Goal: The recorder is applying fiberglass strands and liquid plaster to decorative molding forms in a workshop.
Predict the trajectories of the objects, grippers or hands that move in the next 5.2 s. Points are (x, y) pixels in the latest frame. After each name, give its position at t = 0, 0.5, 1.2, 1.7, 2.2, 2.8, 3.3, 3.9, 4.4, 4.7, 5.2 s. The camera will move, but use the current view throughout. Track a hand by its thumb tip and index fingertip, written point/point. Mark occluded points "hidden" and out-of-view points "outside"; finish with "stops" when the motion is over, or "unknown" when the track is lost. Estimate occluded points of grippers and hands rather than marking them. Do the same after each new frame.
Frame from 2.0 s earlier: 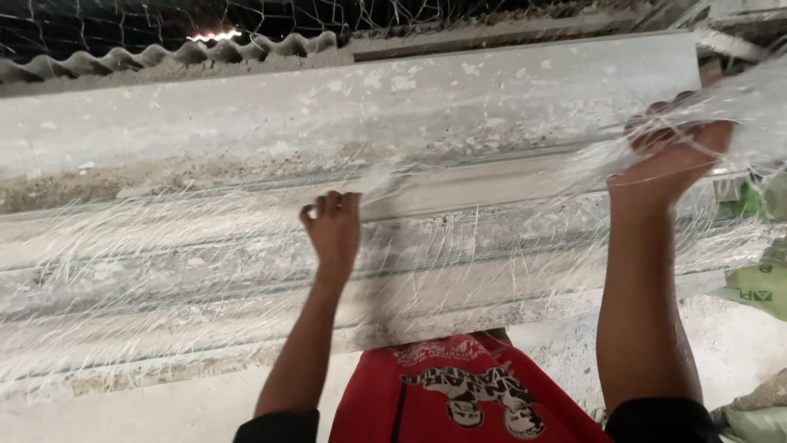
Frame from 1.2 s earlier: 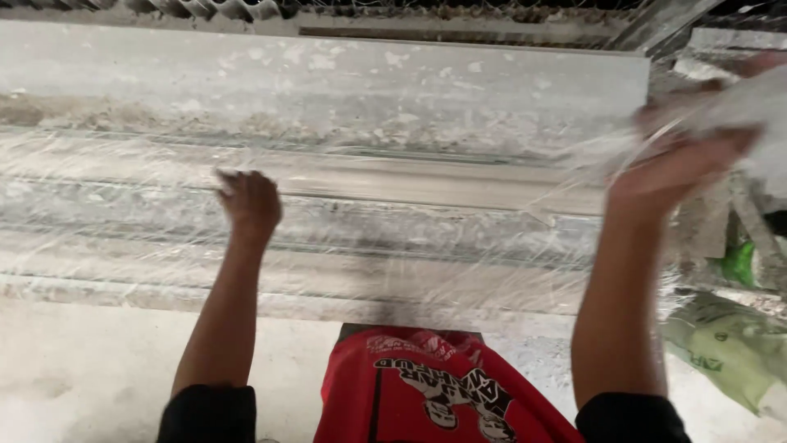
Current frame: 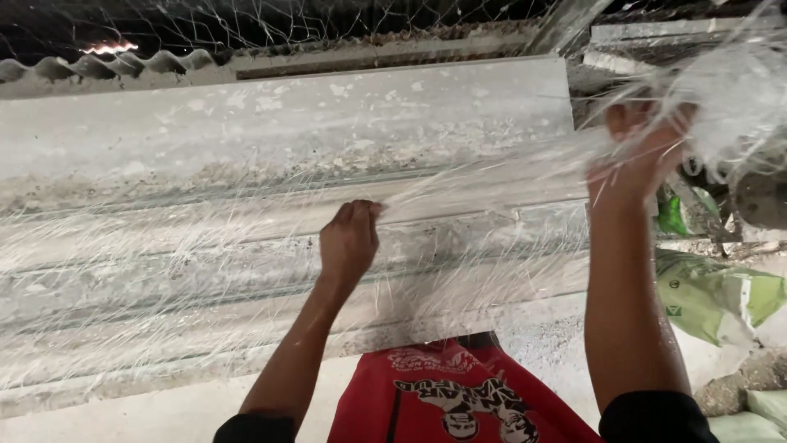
bundle of white fiberglass strands: (713, 108) (610, 169) (678, 138) outside outside outside outside outside outside outside (765, 102)
left hand: (372, 206)/(373, 209) (366, 211)/(337, 198) (581, 198)/(565, 191) (472, 198)/(446, 187) (497, 186)/(490, 184) (593, 176)/(592, 178) (544, 185)/(525, 166) (576, 176)/(565, 173) (616, 162)/(609, 166) (646, 171)/(631, 165) (434, 202)/(435, 194)
right hand: (686, 101)/(657, 100) (602, 165)/(580, 133) (674, 147)/(663, 119) outside outside outside outside outside outside outside (747, 75)/(742, 82)

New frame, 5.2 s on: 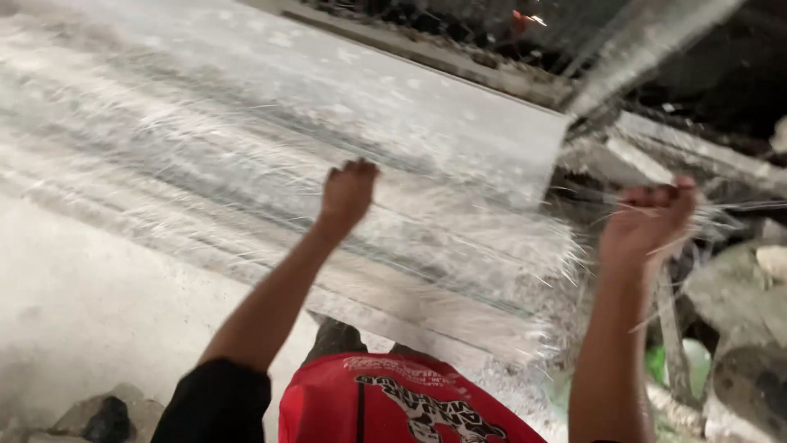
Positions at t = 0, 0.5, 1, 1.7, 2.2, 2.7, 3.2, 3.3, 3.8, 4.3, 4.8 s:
bundle of white fiberglass strands: (695, 219) (250, 166) hidden hidden hidden hidden hidden hidden hidden hidden hidden
left hand: (370, 180)/(375, 174) (240, 172)/(250, 163) (40, 58)/(39, 51) outside outside outside outside outside outside outside outside
right hand: (688, 184)/(680, 189) (263, 136)/(254, 129) (209, 26)/(203, 22) outside outside outside outside outside outside outside outside

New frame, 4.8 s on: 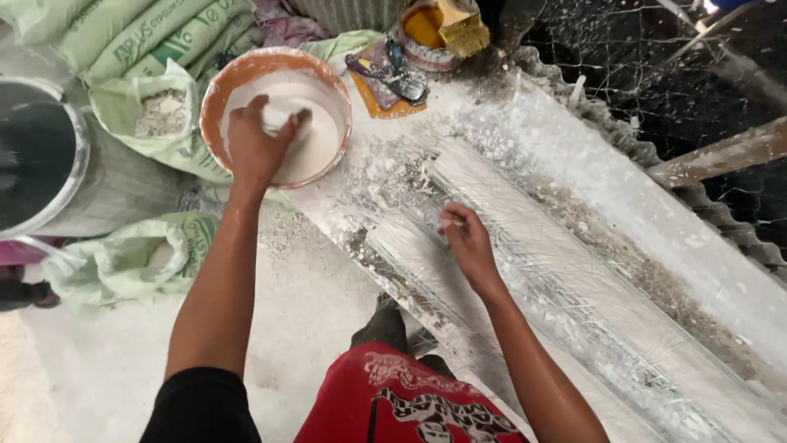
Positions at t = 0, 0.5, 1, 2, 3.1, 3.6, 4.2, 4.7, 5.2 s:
small plaster-coated plastic scoop: (282, 122) (287, 148) (299, 99) (447, 145) (589, 257) outside outside outside outside
left hand: (293, 119)/(267, 93) (306, 146)/(288, 144) (272, 104)/(274, 95) (435, 132)/(432, 128) (583, 250)/(579, 230) (774, 406)/(769, 382) outside outside outside
right hand: (446, 219)/(448, 203) (470, 230)/(469, 217) (510, 251)/(508, 240) (549, 310)/(550, 299) outside/(660, 437) outside outside outside outside

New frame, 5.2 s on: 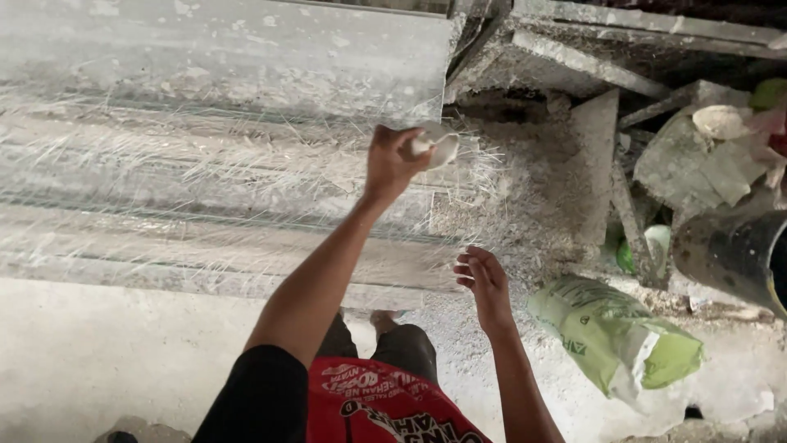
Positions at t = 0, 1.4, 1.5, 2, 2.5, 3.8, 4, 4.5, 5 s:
small plaster-coated plastic scoop: (434, 146) outside outside outside outside outside outside outside outside
left hand: (429, 152)/(417, 131) outside outside outside outside outside outside outside outside
right hand: (473, 259)/(468, 249) (77, 179)/(79, 169) (32, 169)/(35, 160) outside outside outside outside outside outside

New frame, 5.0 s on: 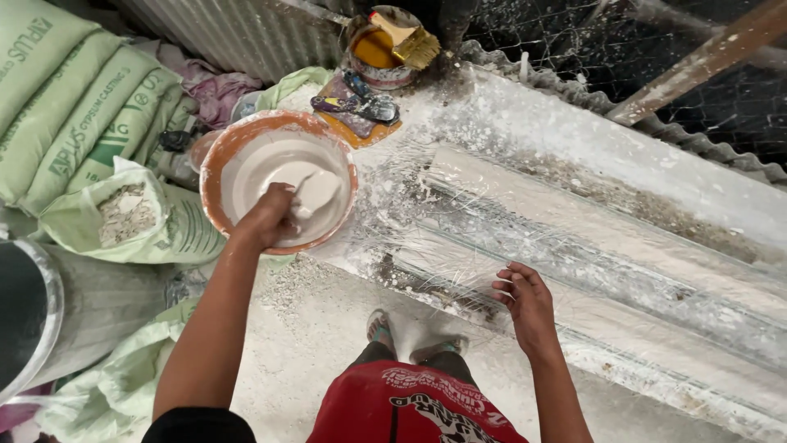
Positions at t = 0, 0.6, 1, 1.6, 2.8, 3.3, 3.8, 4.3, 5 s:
small plaster-coated plastic scoop: (310, 194) (404, 204) (426, 235) (421, 232) outside outside outside outside outside
left hand: (293, 196)/(289, 190) (379, 207)/(381, 190) (410, 231)/(413, 218) (408, 233)/(410, 213) outside outside outside outside outside
right hand: (516, 275)/(510, 264) (539, 299)/(533, 287) (545, 323)/(541, 311) (562, 338)/(558, 325) outside outside outside outside outside

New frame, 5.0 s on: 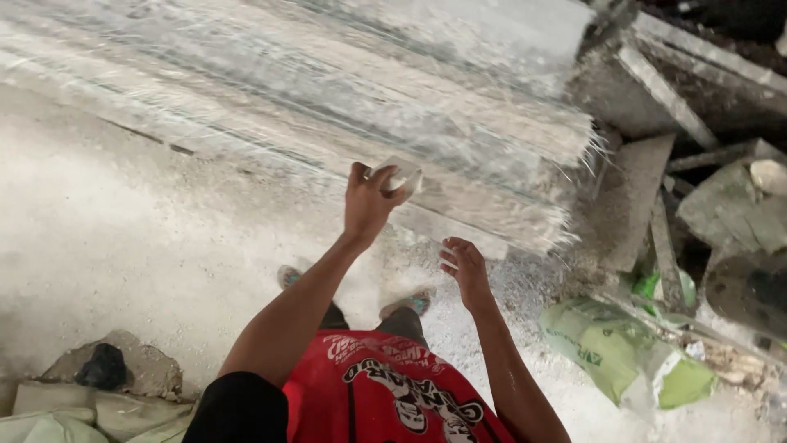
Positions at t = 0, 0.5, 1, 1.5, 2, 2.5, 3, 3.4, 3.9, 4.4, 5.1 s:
small plaster-coated plastic scoop: (398, 180) (133, 84) outside outside outside outside outside outside outside outside outside
left hand: (403, 192)/(395, 168) (172, 107)/(147, 78) outside outside outside outside outside outside outside outside outside
right hand: (454, 248)/(449, 240) (262, 172)/(268, 165) (61, 73)/(69, 69) outside outside outside outside outside outside outside outside

